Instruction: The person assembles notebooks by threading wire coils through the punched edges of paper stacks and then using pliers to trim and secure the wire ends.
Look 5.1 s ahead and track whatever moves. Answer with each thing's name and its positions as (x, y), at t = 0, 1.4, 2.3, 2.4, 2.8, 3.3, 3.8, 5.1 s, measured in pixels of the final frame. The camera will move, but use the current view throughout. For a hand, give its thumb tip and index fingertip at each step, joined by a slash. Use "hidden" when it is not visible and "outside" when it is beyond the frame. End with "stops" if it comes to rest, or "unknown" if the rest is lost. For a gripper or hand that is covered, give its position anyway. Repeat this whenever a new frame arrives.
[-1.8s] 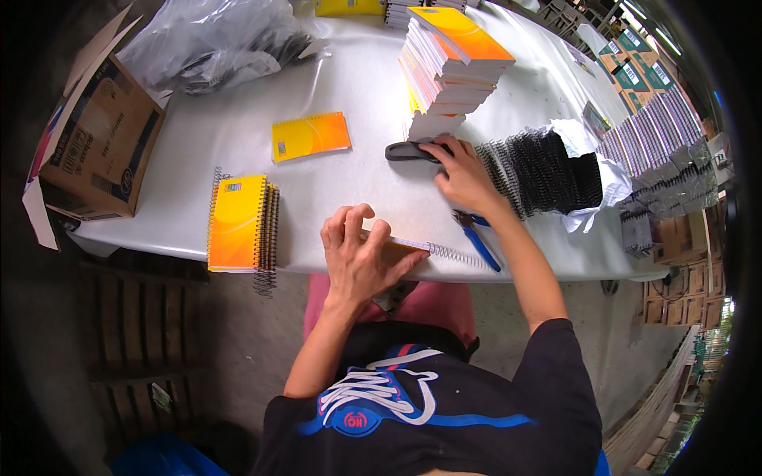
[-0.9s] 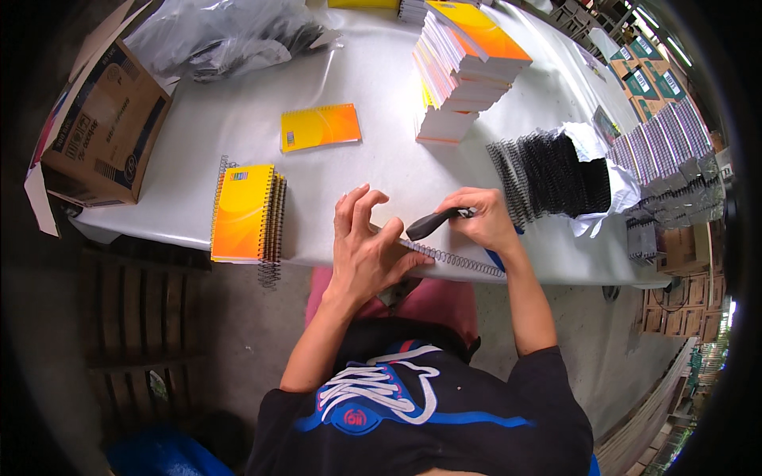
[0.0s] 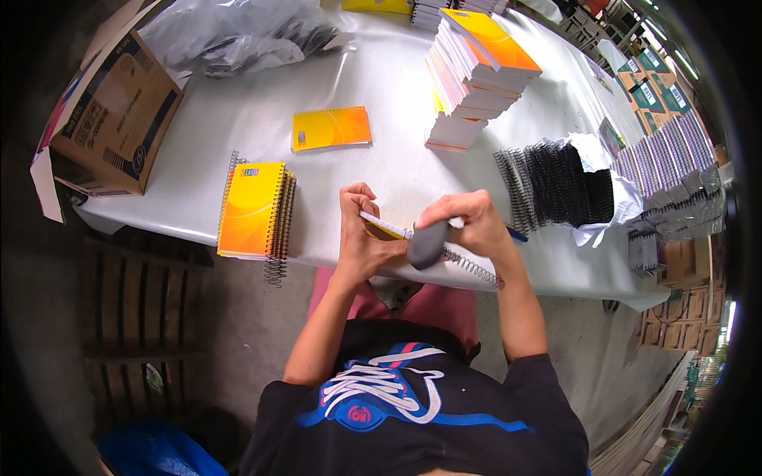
black rubber shoe sole: (429, 242) (414, 216) (397, 189) stops
blue-handled pliers: (516, 234) (516, 234) (450, 260) (448, 259) (462, 272) (440, 282) (490, 245) (490, 245)
yellow-orange notebook: (391, 232) (393, 238) (403, 225) (406, 223) (428, 212) (421, 207) (317, 216) (248, 207)
black wire coil: (458, 259) (421, 249) (432, 211) (434, 212) (443, 210) (441, 205) (297, 182) (223, 200)
left hand: (424, 250)/(369, 208) (426, 259)/(373, 206) (412, 227)/(396, 221) (417, 232)/(402, 220) (424, 237)/(414, 224) (425, 236)/(407, 227) (257, 247)/(231, 220) (403, 163)/(400, 150)
right hand: (439, 232)/(425, 221) (420, 214)/(407, 202) (451, 278)/(464, 239) (434, 282)/(441, 244) (447, 295)/(455, 254) (449, 299)/(431, 273) (381, 224)/(383, 158) (524, 205)/(530, 190)

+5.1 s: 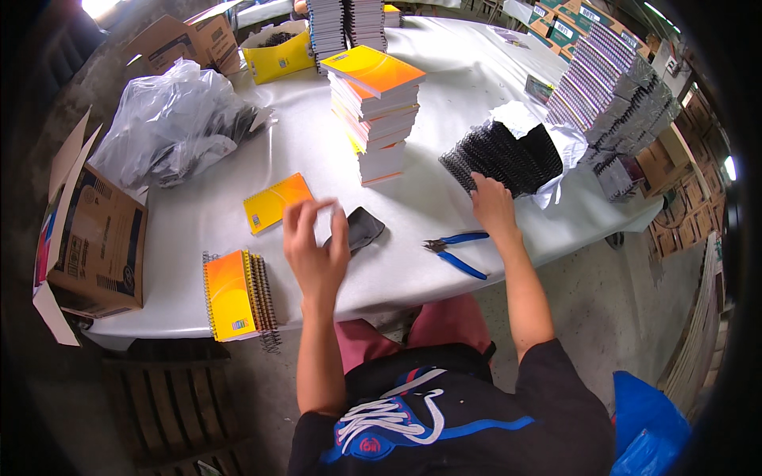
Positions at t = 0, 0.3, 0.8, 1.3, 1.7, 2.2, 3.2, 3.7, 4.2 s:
yellow-orange unbound notebook: (277, 201) (280, 200) (280, 201) (358, 245) (375, 264) (374, 265) (383, 267) (372, 252) (362, 243)
black wire coil: hidden hidden (498, 212) (469, 244) (455, 257) (449, 257) (447, 257) (436, 247) (433, 199)
left hand: (337, 213)/(329, 203) (295, 189)/(271, 168) (300, 200)/(271, 183) (393, 246)/(378, 232) (423, 279)/(390, 259) (417, 263)/(388, 254) (417, 267)/(379, 259) (397, 254)/(360, 252) (388, 229)/(333, 237)
right hand: (475, 195)/(475, 178) (488, 188)/(485, 158) (509, 193)/(504, 153) (462, 252)/(453, 240) (444, 266)/(436, 250) (440, 261)/(427, 254) (439, 257)/(430, 244) (427, 256)/(420, 224) (427, 208)/(420, 193)

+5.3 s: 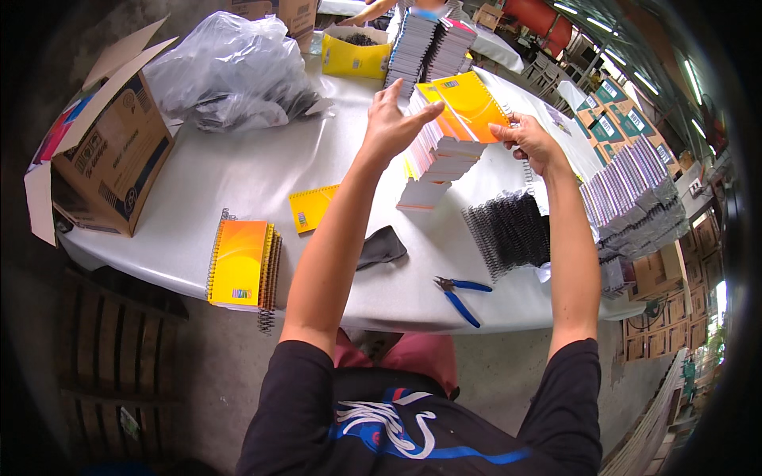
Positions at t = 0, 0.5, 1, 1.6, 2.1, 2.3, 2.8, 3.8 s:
black wire coil: (524, 161) (490, 251) (455, 288) (449, 278) (449, 286) (446, 287) (442, 293) (444, 316)
yellow-orange notebook: (472, 106) (428, 227) (395, 289) (393, 283) (379, 289) (380, 291) (379, 289) (389, 302)
left hand: (439, 110)/(397, 82) (441, 239)/(408, 162) (417, 311)/(390, 281) (426, 289)/(395, 274) (415, 290)/(390, 284) (412, 293)/(388, 287) (416, 301)/(389, 284) (405, 305)/(378, 289)
right hand: (484, 125)/(493, 125) (466, 247)/(471, 234) (431, 290)/(428, 277) (445, 282)/(437, 264) (440, 292)/(435, 276) (437, 295)/(433, 280) (437, 301)/(428, 289) (392, 249)/(375, 233)

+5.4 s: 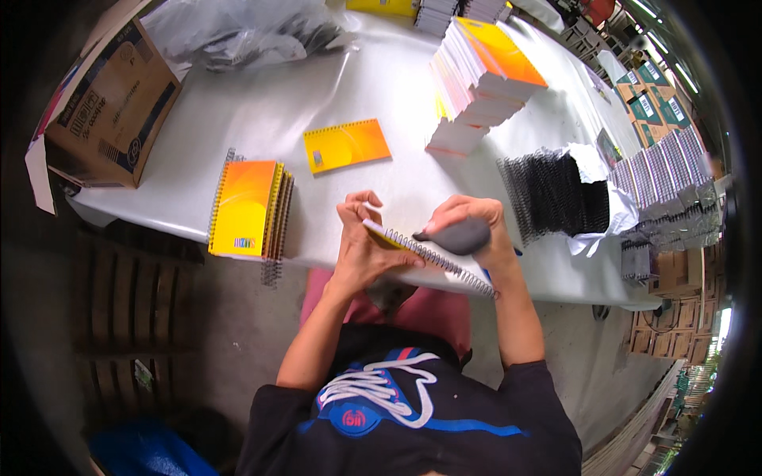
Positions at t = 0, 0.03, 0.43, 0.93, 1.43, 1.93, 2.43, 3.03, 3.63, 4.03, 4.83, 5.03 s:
black rubber shoe sole: (457, 236) (434, 257) (411, 214) (417, 178) stops
blue-handled pliers: (512, 253) (512, 253) (512, 253) (496, 253) (457, 278) (460, 271) (484, 261) stops
black wire coil: (441, 261) (443, 269) (427, 254) (437, 218) (443, 219) (411, 209) (269, 257) (214, 202) stops
yellow-orange notebook: (396, 243) (388, 239) (396, 242) (419, 229) (426, 231) (402, 228) (267, 267) (241, 210) stops
yellow-orange notebook: (501, 51) (501, 51) (501, 51) (501, 51) (501, 51) (501, 51) (501, 51) (501, 51) (494, 63) (408, 232) (403, 240) (403, 244)
left hand: (423, 258)/(368, 212) (422, 260)/(367, 213) (420, 253)/(368, 214) (399, 233)/(384, 213) (405, 245)/(345, 211) (367, 239)/(344, 221) (233, 264)/(202, 251) (213, 233)/(207, 217) (378, 280)/(354, 251) (449, 249)/(419, 224) (441, 245)/(411, 232) (441, 250)/(413, 236)
right hand: (437, 235)/(425, 224) (434, 233)/(421, 222) (436, 216)/(424, 195) (476, 267)/(491, 240) (435, 289)/(439, 254) (452, 283)/(457, 250) (295, 258)/(253, 185) (286, 158)/(292, 97) (544, 105)/(545, 103) (472, 236)/(479, 206) (491, 238)/(483, 217) (479, 246)/(476, 237)

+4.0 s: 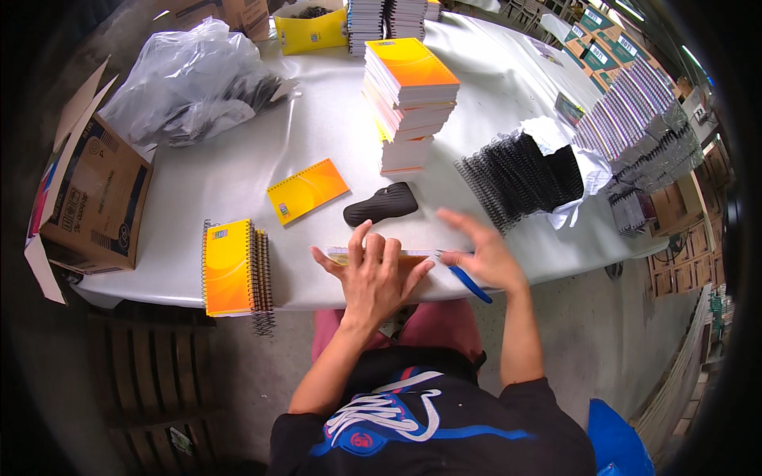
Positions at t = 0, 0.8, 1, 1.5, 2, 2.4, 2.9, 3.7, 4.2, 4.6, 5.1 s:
black rubber shoe sole: (381, 205) (381, 205) (381, 205) (381, 205) (381, 205) (419, 205) (436, 254) (399, 290) (367, 263) (357, 281) (373, 213)
yellow-orange notebook: (387, 257) (384, 265) (385, 270) (382, 269) (387, 274) (390, 272) (391, 273) (353, 277) (359, 274) (361, 276) (381, 254)
black wire coil: hidden (454, 244) (454, 255) (453, 279) (447, 286) (449, 284) (442, 282) (415, 290) (390, 282) (395, 284) (386, 242)
left hand: (428, 264)/(393, 247) (420, 262)/(386, 258) (421, 267)/(389, 260) (419, 268)/(386, 263) (417, 282)/(380, 259) (416, 279)/(378, 259) (413, 281)/(375, 262) (387, 280)/(341, 250) (391, 286)/(328, 249) (399, 292)/(339, 249) (355, 256)/(328, 236)
right hand: (449, 245)/(448, 215) (464, 243)/(450, 225) (454, 254)/(448, 247) (444, 272)/(427, 263) (423, 243)/(404, 217) (420, 229)/(411, 212) (448, 254)/(433, 247) (411, 270)/(396, 261) (383, 263)/(362, 256) (373, 259)/(357, 253) (447, 243)/(450, 205)

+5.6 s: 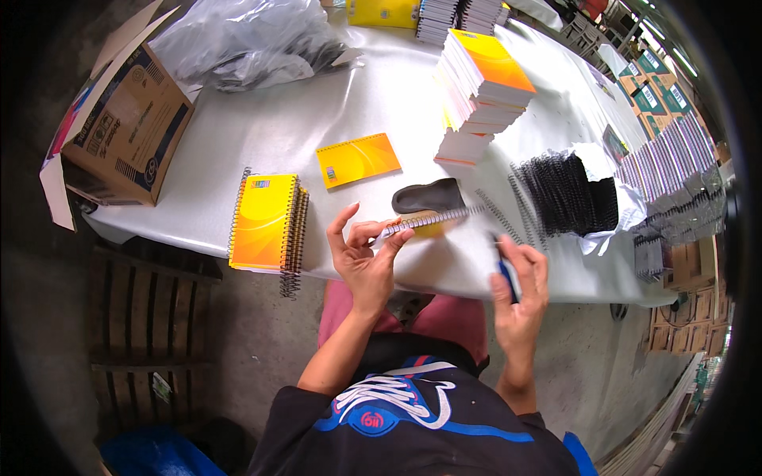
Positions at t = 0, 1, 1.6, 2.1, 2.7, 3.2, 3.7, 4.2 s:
blue-handled pliers: (505, 268) (431, 233) (496, 226) (457, 266) (446, 287) (490, 257) stops
yellow-orange notebook: (414, 226) (414, 239) (427, 243) (417, 233) (408, 233) (362, 249) (267, 222) (262, 221)
black wire coil: (432, 218) (404, 229) (434, 224) (437, 215) (422, 215) (360, 210) (240, 212) (238, 209)
left hand: (408, 233)/(355, 201) (403, 242)/(399, 221) (408, 248)/(396, 237) (415, 243)/(404, 231) (408, 243)/(393, 232) (307, 262)/(290, 249) (245, 242)/(236, 231) (230, 254)/(221, 240)
right hand: (485, 276)/(497, 243) (437, 235)/(415, 214) (461, 266)/(474, 185) (444, 290)/(446, 247) (440, 298)/(437, 264) (400, 226)/(406, 178) (278, 190)/(278, 168) (517, 74)/(526, 83)

